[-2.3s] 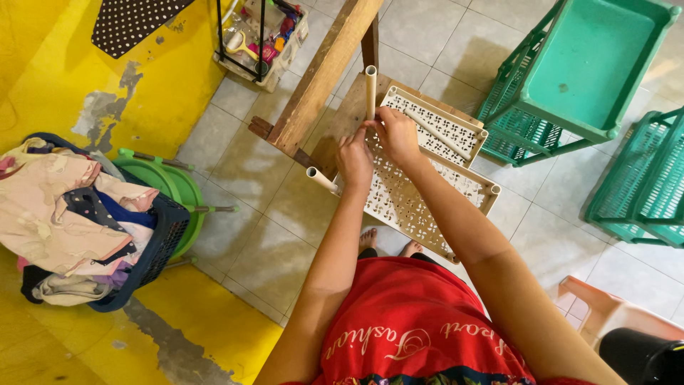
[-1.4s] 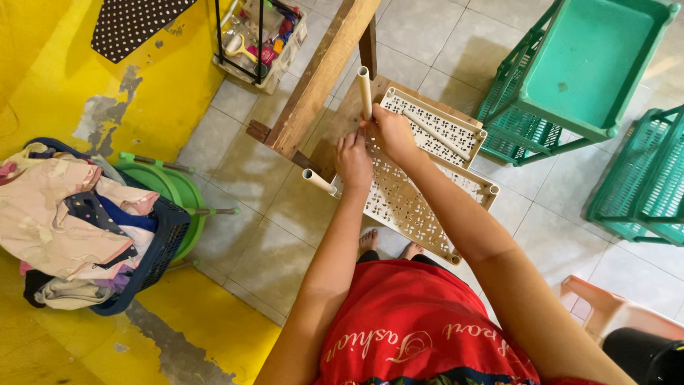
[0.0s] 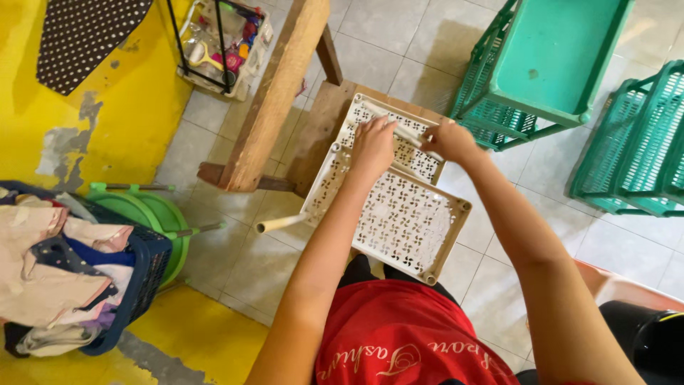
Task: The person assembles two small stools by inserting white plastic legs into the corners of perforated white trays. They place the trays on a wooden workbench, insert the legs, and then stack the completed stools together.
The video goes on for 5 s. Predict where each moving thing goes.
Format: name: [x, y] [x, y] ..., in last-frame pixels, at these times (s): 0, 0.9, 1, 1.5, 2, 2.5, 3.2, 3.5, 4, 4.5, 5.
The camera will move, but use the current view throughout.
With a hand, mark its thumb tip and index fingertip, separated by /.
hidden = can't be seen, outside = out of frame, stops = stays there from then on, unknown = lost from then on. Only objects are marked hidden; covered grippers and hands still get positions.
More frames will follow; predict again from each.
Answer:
white plastic tube leg: [398, 123] [405, 142] stops
white plastic tube leg: [282, 222] [282, 222] [282, 222] [296, 215] [294, 214] [280, 184] [402, 132] [406, 130] [412, 139] stops
left hand: [384, 138]/[395, 122] [374, 212]/[374, 205] [351, 226]/[344, 231] [316, 223]/[308, 209] [314, 221]/[306, 207] [313, 222]/[303, 207] [386, 210]/[380, 186] [384, 209]/[378, 186] [381, 210]/[375, 189] [414, 259]/[413, 254] [416, 290]/[416, 269]
right hand: [420, 149]/[425, 140] [429, 178]/[425, 167] [383, 205]/[378, 193] [312, 227]/[312, 217] [300, 231]/[309, 221] [281, 216]/[301, 207] [430, 153]/[433, 147] [428, 147]/[433, 143] [461, 161]/[457, 159] [437, 254]/[434, 256] [435, 256]/[435, 255]

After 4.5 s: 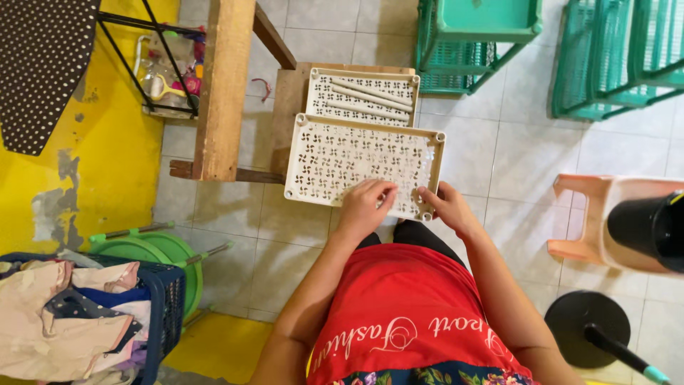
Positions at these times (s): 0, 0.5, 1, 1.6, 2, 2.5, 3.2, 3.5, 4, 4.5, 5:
white perforated tray: [363, 167] [359, 162] [361, 161] [361, 160] [363, 160] [360, 160] [356, 161] [358, 162] [366, 176] [394, 181] [408, 193]
left hand: [396, 193]/[394, 190] [413, 229]/[409, 211] [414, 215]/[419, 210] [417, 214]/[420, 206] [416, 220]/[412, 210] [427, 137]/[420, 118] [441, 133]/[428, 131] [409, 159]/[406, 152] [305, 183]/[276, 179] [304, 174]/[309, 173] [339, 147]/[339, 147]
right hand: [422, 189]/[422, 194] [421, 191]/[421, 191] [425, 193]/[434, 194] [426, 192]/[431, 198] [425, 190]/[430, 196] [441, 132]/[431, 128] [430, 145]/[430, 133] [434, 133]/[427, 130] [438, 159]/[438, 154] [469, 158]/[466, 157] [485, 175]/[475, 178]

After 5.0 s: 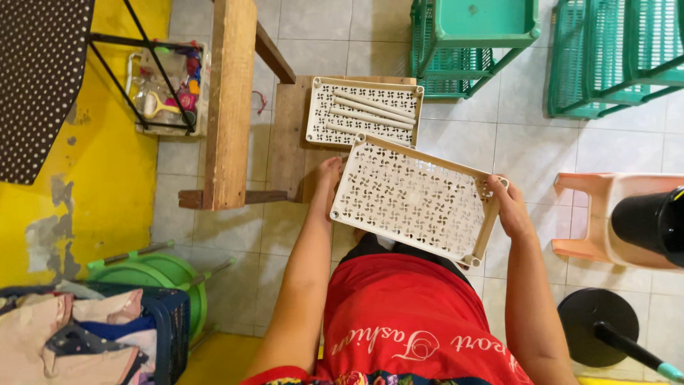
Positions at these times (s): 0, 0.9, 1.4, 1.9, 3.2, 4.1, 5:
white perforated tray: [417, 199] [476, 218] [507, 176] [453, 121] [399, 121] [411, 117] [417, 119]
white perforated tray: [363, 113] [344, 106] [342, 96] [325, 118] [326, 127] stops
white perforated tray with four legs: hidden [445, 220] [455, 201] [401, 152] hidden hidden hidden
left hand: [341, 154]/[341, 154] [319, 127]/[311, 129] [372, 153]/[374, 149] [314, 173]/[316, 171] [418, 200]/[418, 189] [423, 202]/[422, 185] [396, 189]/[396, 182]
right hand: [493, 177]/[483, 180] [570, 218]/[558, 219] [599, 213]/[588, 207] [524, 177]/[508, 179] [422, 184]/[421, 192] [433, 186]/[433, 184] [478, 68]/[480, 58]

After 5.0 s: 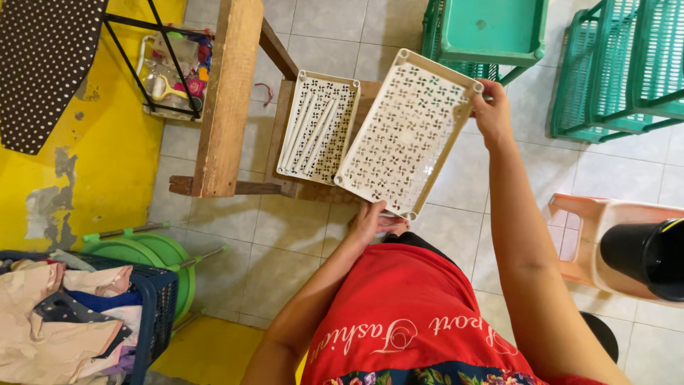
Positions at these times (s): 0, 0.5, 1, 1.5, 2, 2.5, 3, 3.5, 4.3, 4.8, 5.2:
white perforated tray: [407, 135] [435, 127] [428, 139] [417, 135] [395, 130] [402, 131] [407, 131] [407, 126] stops
left hand: [381, 201]/[384, 194] [360, 154]/[359, 151] [354, 109]/[341, 101] [383, 198]/[384, 192] [344, 179]/[349, 176] [357, 207]/[356, 197] [359, 208]/[357, 199] [367, 204]/[364, 196] [375, 197]/[373, 188] [377, 187]/[380, 190] [383, 190]/[385, 187]
right hand: [473, 91]/[477, 82] [504, 156]/[511, 144] [456, 206]/[448, 206] [405, 212]/[395, 206] [424, 216]/[429, 219] [372, 208]/[366, 202] [373, 205]/[373, 198] [373, 196]/[369, 196] [382, 197]/[380, 198] [380, 198]/[371, 198] [391, 202]/[383, 196]

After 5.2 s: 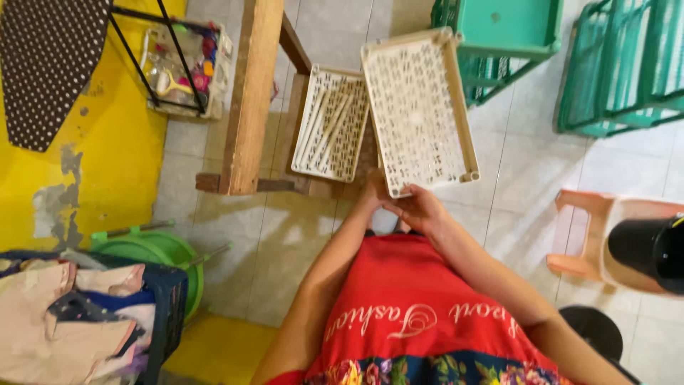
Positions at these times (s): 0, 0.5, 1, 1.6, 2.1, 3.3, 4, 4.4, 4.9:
white perforated tray: [420, 113] [417, 122] [410, 118] [410, 117] [412, 117] [421, 120] [441, 117] [419, 120] [400, 129]
white perforated tray with four legs: hidden hidden hidden hidden hidden hidden [420, 159] [448, 158] [446, 151]
left hand: [392, 182]/[394, 179] [380, 183]/[379, 161] [367, 166]/[359, 142] [425, 207]/[424, 195] [423, 197]/[420, 196] [430, 204]/[426, 193] [419, 186]/[424, 198] [422, 190]/[424, 209] [421, 195]/[419, 216]
right hand: [402, 193]/[394, 188] [400, 184]/[387, 191] [463, 180]/[465, 178] [418, 184]/[411, 184] [423, 186]/[418, 196] [426, 190]/[421, 190] [433, 189]/[425, 195] [426, 193]/[418, 204] [421, 198]/[415, 205]

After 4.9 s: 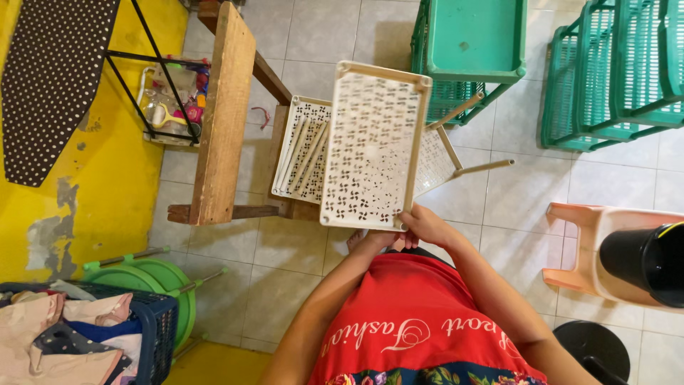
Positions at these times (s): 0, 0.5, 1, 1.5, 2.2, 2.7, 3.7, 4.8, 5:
white perforated tray: [374, 148] [380, 107] [402, 123] [322, 124] [300, 150] [308, 147] stops
white perforated tray with four legs: [427, 166] [433, 161] [388, 190] [396, 176] [390, 171] [393, 176] [381, 160] stops
left hand: [405, 209]/[404, 230] [390, 204]/[392, 199] [412, 232]/[410, 229] [420, 241]/[422, 242] [413, 245]/[411, 247] [403, 248]/[407, 231] [354, 213]/[342, 210] [378, 224]/[388, 208] [382, 231]/[388, 208]
right hand: [402, 213]/[397, 220] [406, 194]/[399, 203] [425, 192]/[418, 199] [345, 162]/[348, 171] [315, 196]/[326, 199] [393, 185]/[399, 184] [407, 217]/[403, 210] [405, 224]/[398, 218] [405, 224]/[400, 218]

